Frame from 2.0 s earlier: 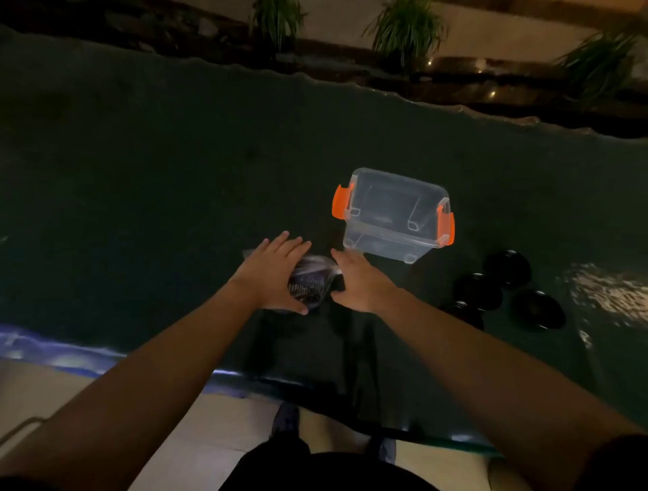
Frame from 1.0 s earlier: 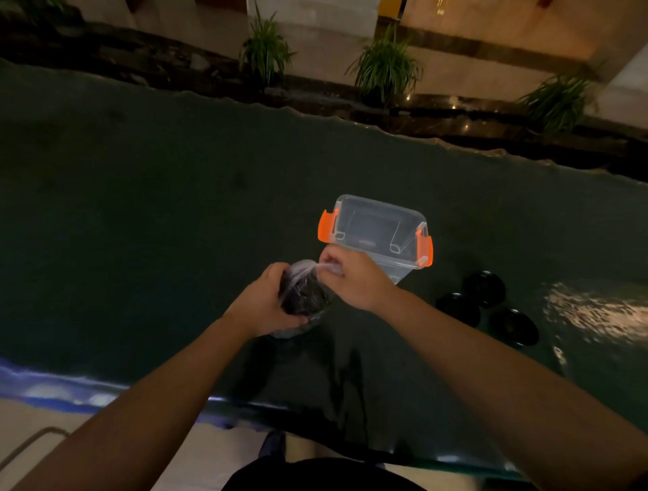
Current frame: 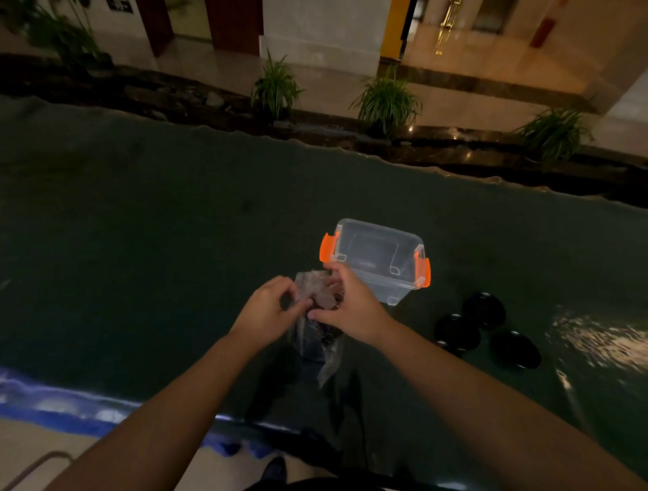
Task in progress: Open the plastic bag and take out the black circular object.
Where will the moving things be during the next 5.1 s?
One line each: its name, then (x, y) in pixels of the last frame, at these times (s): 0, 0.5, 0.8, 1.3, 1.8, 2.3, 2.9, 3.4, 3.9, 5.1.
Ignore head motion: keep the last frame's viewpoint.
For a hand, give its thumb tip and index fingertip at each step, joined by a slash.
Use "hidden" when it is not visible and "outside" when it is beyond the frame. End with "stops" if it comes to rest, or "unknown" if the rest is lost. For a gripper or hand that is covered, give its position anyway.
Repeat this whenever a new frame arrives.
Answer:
clear plastic bag: (318, 324) (313, 321) (310, 315) (318, 325) (322, 323) (323, 328) (338, 331) (362, 342) (352, 347) (344, 351)
stack of black round lids: (318, 322) (317, 321) (320, 319) (325, 322) (330, 321) (321, 311) (350, 321) (363, 339) (356, 347) (343, 348)
stack of black round lids: hidden (309, 346) (304, 342) (309, 344) hidden hidden hidden (341, 341) (337, 340) (322, 340)
left hand: (307, 303)/(296, 304) (284, 294)/(272, 295) (266, 287)/(258, 285) (318, 289)/(319, 290) (308, 328)/(313, 256) (322, 366)/(311, 247) (336, 353)/(315, 256) (345, 371)/(349, 311) (331, 367)/(343, 311) (320, 375)/(331, 317)
right hand: (306, 315)/(318, 269) (339, 286)/(334, 292) (351, 289)/(344, 284) (350, 290)/(345, 284) (350, 296)/(350, 285) (331, 301)/(335, 299) (377, 319)/(377, 253) (418, 340)/(401, 321) (394, 359)/(392, 346) (369, 354)/(344, 328)

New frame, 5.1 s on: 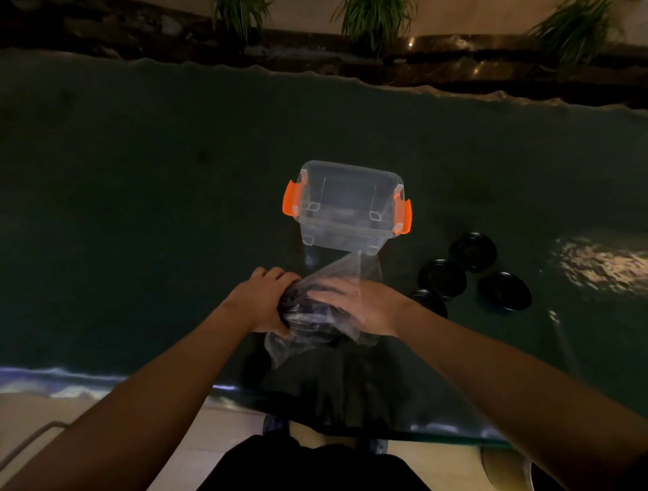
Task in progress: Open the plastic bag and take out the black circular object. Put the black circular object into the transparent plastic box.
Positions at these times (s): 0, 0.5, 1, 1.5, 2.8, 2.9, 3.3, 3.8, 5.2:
clear plastic bag: (319, 309) (319, 310) (317, 309) (312, 310) (270, 279) (270, 277) (277, 283) stops
stack of black round lids: (312, 309) (312, 310) (307, 311) (305, 308) (310, 269) (311, 254) (340, 182) (323, 205) (321, 209)
stack of black round lids: (288, 304) (287, 303) (281, 301) (279, 297) (236, 263) (235, 260) (204, 243) stops
left hand: (288, 339)/(299, 276) (303, 336)/(299, 280) (290, 334)/(294, 283) (283, 324)/(296, 277) (239, 295)/(247, 247) (236, 305)/(247, 242) (287, 240)/(272, 182) (302, 212)/(290, 176) (305, 208)/(288, 177)
right hand: (340, 313)/(311, 289) (326, 319)/(295, 290) (329, 315)/(305, 293) (313, 312)/(288, 288) (323, 284)/(307, 246) (329, 269)/(314, 232) (360, 200)/(335, 161) (340, 209)/(309, 195) (344, 224)/(325, 187)

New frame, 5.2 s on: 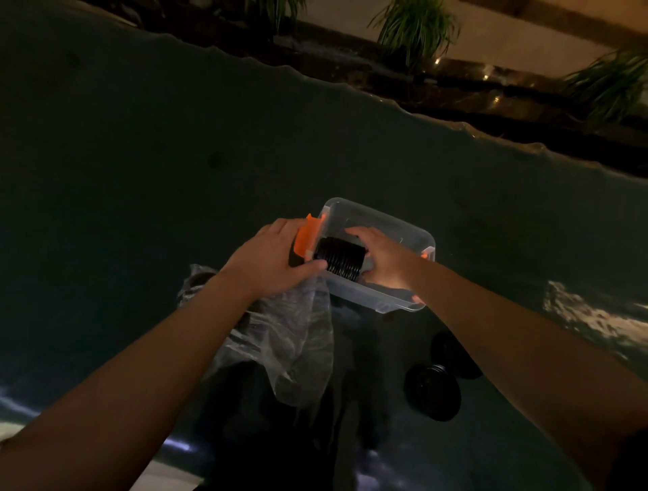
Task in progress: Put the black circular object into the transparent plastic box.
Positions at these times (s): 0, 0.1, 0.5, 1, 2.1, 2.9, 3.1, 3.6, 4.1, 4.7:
clear plastic bag: (278, 334) (278, 334) (278, 334) (259, 319) (259, 325) (256, 322) (257, 313) (259, 310) (264, 308) (259, 344)
stack of black round lids: (199, 285) (199, 285) (199, 285) (214, 303) (224, 305) (229, 305) (231, 305) (232, 304) (236, 312) (268, 333)
left hand: (325, 263)/(309, 218) (308, 252)/(290, 214) (227, 269)/(207, 235) (233, 337)/(195, 276) (233, 340)/(220, 275) (230, 334)/(219, 272) (231, 332)/(221, 282) (229, 329)/(217, 279) (225, 337)/(202, 275) (238, 330)/(250, 290)
right hand: (362, 276)/(347, 229) (365, 264)/(356, 219) (325, 328)/(320, 313) (268, 332)/(295, 328) (264, 331)/(239, 294) (246, 323)/(228, 283) (245, 328)/(221, 269) (244, 327)/(224, 271) (249, 325)/(224, 282) (288, 343)/(249, 296)

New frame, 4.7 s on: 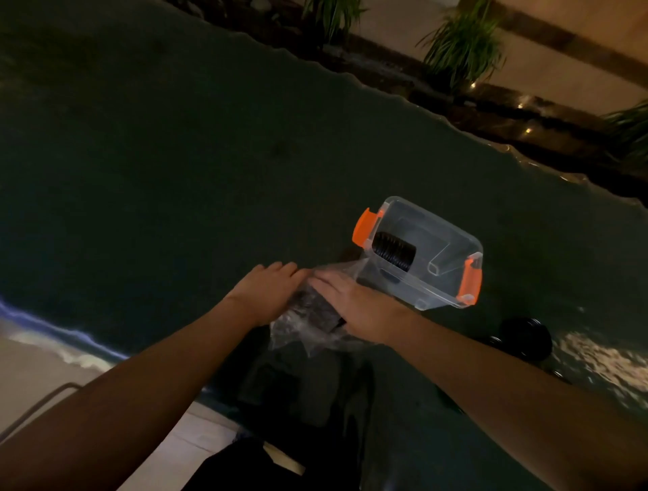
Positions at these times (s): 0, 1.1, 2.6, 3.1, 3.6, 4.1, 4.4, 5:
clear plastic bag: (309, 319) (285, 297) (245, 306) stops
stack of black round lids: (394, 250) (394, 250) (404, 259) hidden hidden hidden (414, 260) (382, 248)
stack of black round lids: (322, 309) (342, 328) (440, 269) (413, 272) (416, 267) (422, 270) (429, 271) (428, 270)
left hand: (296, 302)/(308, 269) (261, 295)/(273, 264) (408, 281)/(411, 254) (405, 275)/(408, 251) (428, 282)/(418, 242) (428, 282)/(422, 241) (432, 268)/(430, 231) (520, 348)/(526, 299)
right hand: (339, 320)/(310, 272) (367, 338)/(336, 294) (470, 274)/(440, 237) (444, 269)/(417, 250) (427, 262)/(420, 239) (444, 267)/(432, 239) (459, 270)/(455, 239) (568, 381)/(600, 356)

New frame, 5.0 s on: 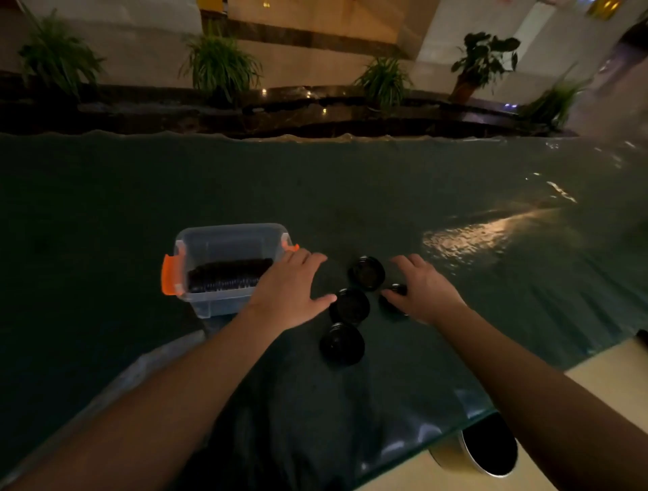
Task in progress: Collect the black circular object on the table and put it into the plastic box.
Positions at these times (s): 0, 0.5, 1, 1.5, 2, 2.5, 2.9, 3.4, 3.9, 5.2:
stack of black round lids: (211, 277) (211, 277) (211, 277) (211, 277) (211, 277) (211, 277) (211, 277) (211, 277) (198, 275) (197, 277)
stack of black round lids: (253, 272) (253, 272) (253, 272) (253, 272) (253, 272) (253, 272) (253, 272) (253, 272) (267, 270) hidden
black round lid: (367, 273) (367, 273) (367, 273) (367, 273) (360, 274) (356, 281) (324, 308) (324, 311) (329, 307) (262, 267)
black round lid: (349, 306) (359, 302) (354, 303) (352, 338) (337, 308) (332, 312) (326, 310) (324, 312) (329, 307) (257, 266)
black round lid: (396, 299) (402, 297) (397, 298) (377, 268) (365, 268) (359, 277) (328, 304) (324, 308) (329, 304) (260, 263)
black round lid: (342, 344) (342, 344) (342, 344) (342, 344) (337, 313) (332, 317) (326, 315) (324, 316) (329, 310) (257, 268)
left hand: (336, 294)/(323, 254) (377, 314)/(353, 278) (371, 317)/(347, 279) (369, 362)/(345, 316) (353, 326)/(325, 281) (344, 339)/(314, 288) (322, 346)/(297, 299) (290, 284)/(270, 265) (275, 280)/(270, 248) (266, 280)/(257, 247)
right hand: (383, 293)/(391, 262) (402, 315)/(405, 280) (397, 317)/(396, 280) (374, 287)/(379, 254) (361, 286)/(366, 252) (359, 298)/(356, 261) (330, 328)/(322, 282) (319, 335)/(321, 301) (331, 326)/(324, 309) (258, 253)/(267, 269)

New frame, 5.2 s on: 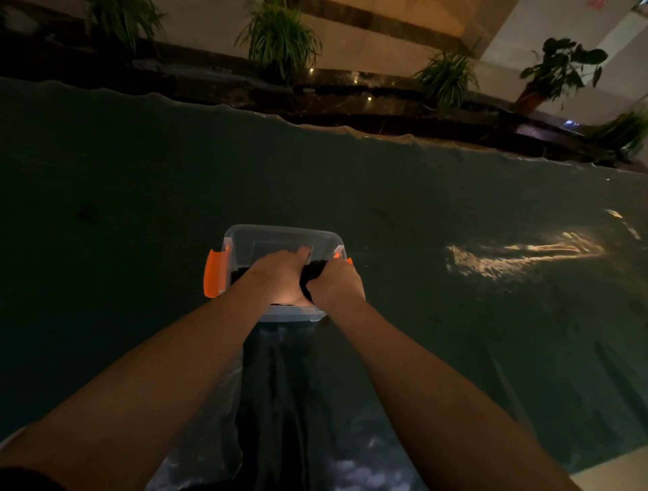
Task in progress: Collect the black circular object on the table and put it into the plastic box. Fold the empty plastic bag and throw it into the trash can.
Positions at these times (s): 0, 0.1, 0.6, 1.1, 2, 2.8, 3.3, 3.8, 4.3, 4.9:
clear plastic bag: (211, 430) (211, 430) (211, 430) (211, 430) (143, 453) (225, 435) (298, 432) (334, 435) (288, 413) (255, 459)
stack of black round lids: (241, 275) (240, 275) (242, 277) (247, 279) (258, 284) stops
stack of black round lids: hidden hidden hidden (282, 285) (302, 284) stops
left hand: (316, 294)/(309, 254) (314, 293)/(309, 262) (318, 294)/(311, 281) (290, 288)/(290, 253) (91, 464)/(76, 431) (155, 402)/(172, 437) (225, 376)/(248, 397) (262, 432)/(263, 417) (222, 454)/(203, 391) (237, 446)/(230, 388)
right hand: (315, 266)/(321, 283) (314, 270)/(322, 269) (308, 282)/(310, 288) (312, 297)/(314, 284) (206, 387)/(219, 397) (306, 352)/(302, 361) (365, 340)/(351, 346) (380, 388)/(371, 334) (342, 360)/(334, 362) (281, 396)/(288, 358)

